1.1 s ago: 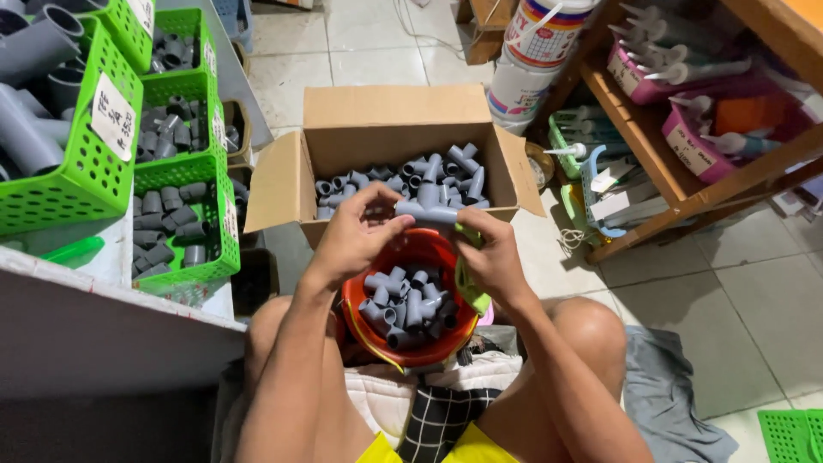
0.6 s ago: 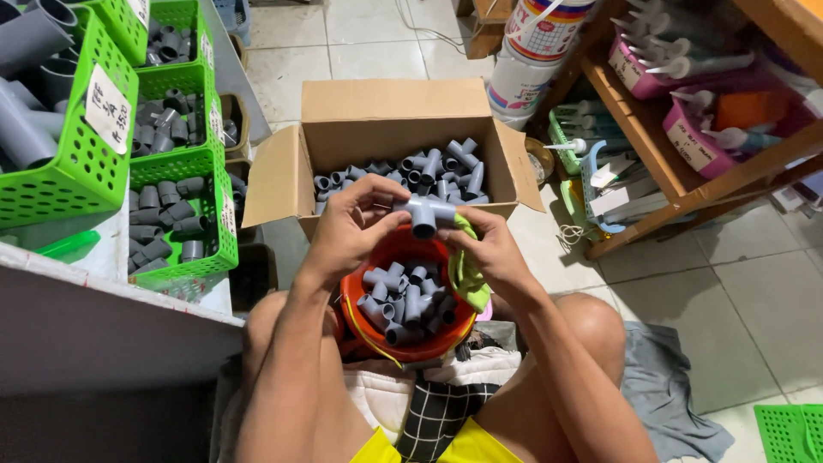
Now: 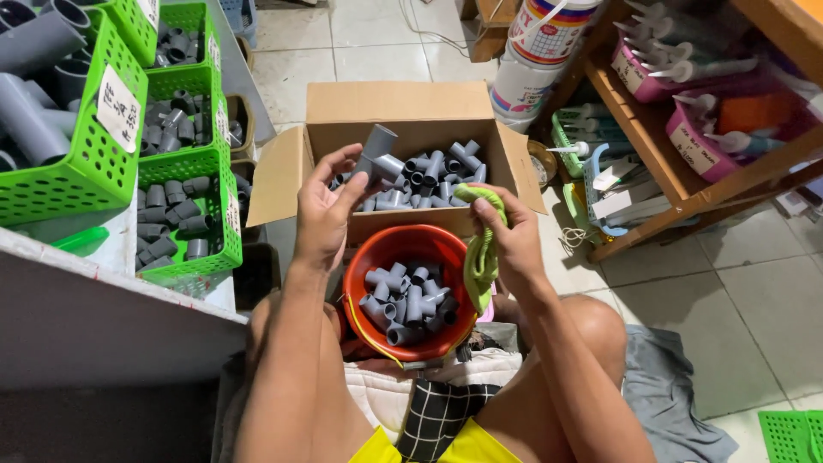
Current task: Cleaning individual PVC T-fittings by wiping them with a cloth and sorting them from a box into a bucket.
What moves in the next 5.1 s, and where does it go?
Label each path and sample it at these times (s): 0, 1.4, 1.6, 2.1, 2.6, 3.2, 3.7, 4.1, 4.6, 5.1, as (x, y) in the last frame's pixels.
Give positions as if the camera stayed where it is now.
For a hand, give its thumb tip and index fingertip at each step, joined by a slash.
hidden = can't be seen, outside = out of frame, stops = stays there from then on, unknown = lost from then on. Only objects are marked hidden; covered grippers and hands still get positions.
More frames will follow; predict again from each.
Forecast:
gray PVC T-fitting: (374, 158) (428, 200) (434, 208) (431, 210) (426, 212) (417, 193) (416, 191) (421, 198) (426, 210) (421, 211)
lime green cloth: (482, 250) (462, 269) (465, 270) (464, 270) (462, 269) (459, 258) (465, 261) (456, 256) (479, 275) (471, 271)
left hand: (370, 174)/(363, 146) (414, 219)/(428, 188) (415, 209)/(435, 185) (426, 217)/(433, 195) (424, 215)/(427, 190) (422, 209)/(408, 183) (423, 208)/(409, 179) (427, 217)/(414, 188) (413, 208)/(427, 188) (413, 216)/(418, 198)
right hand: (475, 203)/(469, 184) (445, 232)/(432, 215) (442, 231)/(434, 216) (438, 231)/(433, 215) (441, 228)/(434, 219) (448, 219)/(443, 202) (459, 215)/(447, 197) (444, 224)/(443, 209) (447, 220)/(438, 215) (439, 228)/(428, 217)

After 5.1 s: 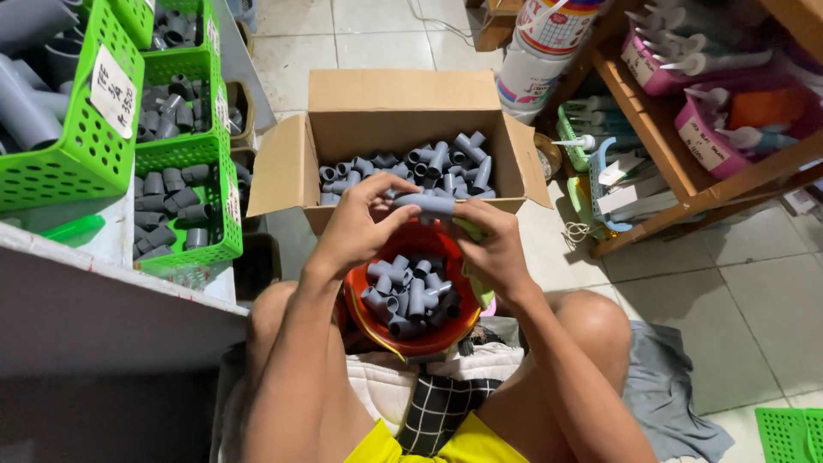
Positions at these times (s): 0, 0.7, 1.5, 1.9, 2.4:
left hand: (417, 211)/(422, 193) (420, 203)/(403, 176) (421, 205)/(416, 194) (415, 191)/(412, 190) (429, 208)/(436, 188)

